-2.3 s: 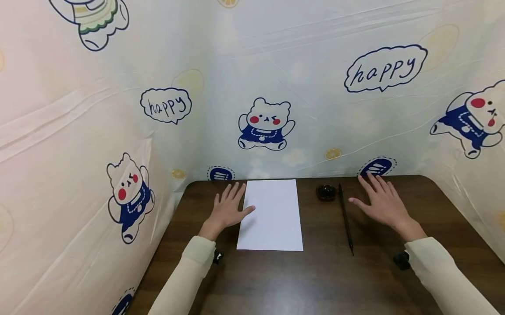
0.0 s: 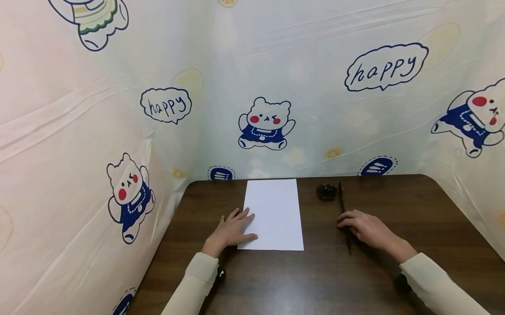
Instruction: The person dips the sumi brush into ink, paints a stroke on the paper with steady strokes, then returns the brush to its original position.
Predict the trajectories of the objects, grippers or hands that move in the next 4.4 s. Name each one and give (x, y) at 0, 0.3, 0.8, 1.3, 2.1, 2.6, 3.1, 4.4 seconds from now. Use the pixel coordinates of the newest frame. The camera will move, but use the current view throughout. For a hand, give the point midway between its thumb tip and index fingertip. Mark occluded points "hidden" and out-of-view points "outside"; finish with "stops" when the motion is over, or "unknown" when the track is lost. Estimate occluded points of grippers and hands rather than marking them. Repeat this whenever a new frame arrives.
dark sumi brush: (345, 217) (345, 216) (344, 216) (344, 215) (344, 204) (343, 199) (342, 194) (340, 179)
right hand: (338, 228) (338, 229) (338, 228) (338, 225) (336, 211) (334, 205) (334, 197) (333, 181)

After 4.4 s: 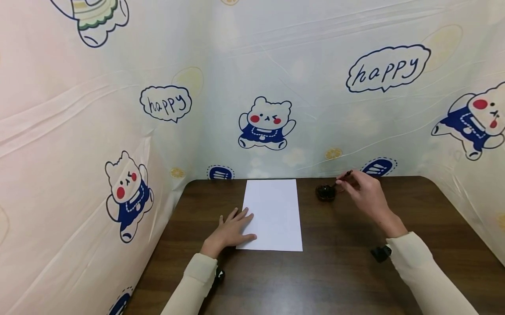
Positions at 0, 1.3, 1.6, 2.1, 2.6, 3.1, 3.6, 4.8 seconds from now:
dark sumi brush: (340, 180) (348, 182) (347, 182) (349, 180) (351, 178) (350, 182) stops
right hand: (333, 182) (343, 178) stops

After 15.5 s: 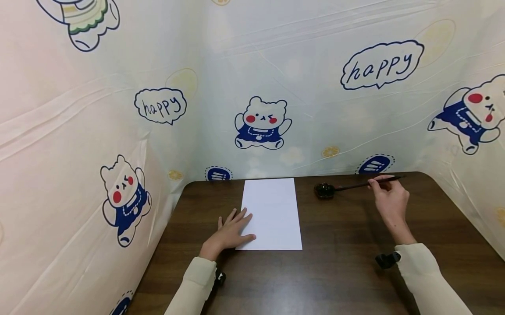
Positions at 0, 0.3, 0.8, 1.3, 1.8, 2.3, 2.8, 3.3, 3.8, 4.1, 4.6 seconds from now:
dark sumi brush: (366, 185) (367, 185) (369, 184) (369, 183) (369, 180) (368, 176) (362, 171) (353, 169) (343, 167) (337, 167) (325, 168)
right hand: (366, 180) (367, 180) (367, 180) (369, 179) (368, 176) (366, 172) (359, 168) (351, 165) (341, 164) (336, 163) (323, 165)

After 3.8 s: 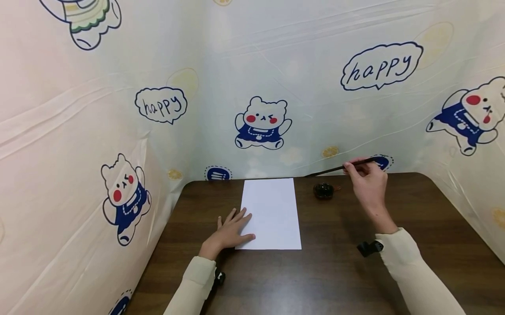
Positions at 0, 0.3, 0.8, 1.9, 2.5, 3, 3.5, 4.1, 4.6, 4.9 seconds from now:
dark sumi brush: (343, 167) (337, 167) (325, 168) (304, 171) (293, 177) (285, 179) (281, 182) (276, 183) (271, 186) (270, 188)
right hand: (341, 164) (336, 163) (323, 165) (301, 168) (290, 173) (282, 176) (277, 178) (271, 180) (265, 183) (263, 185)

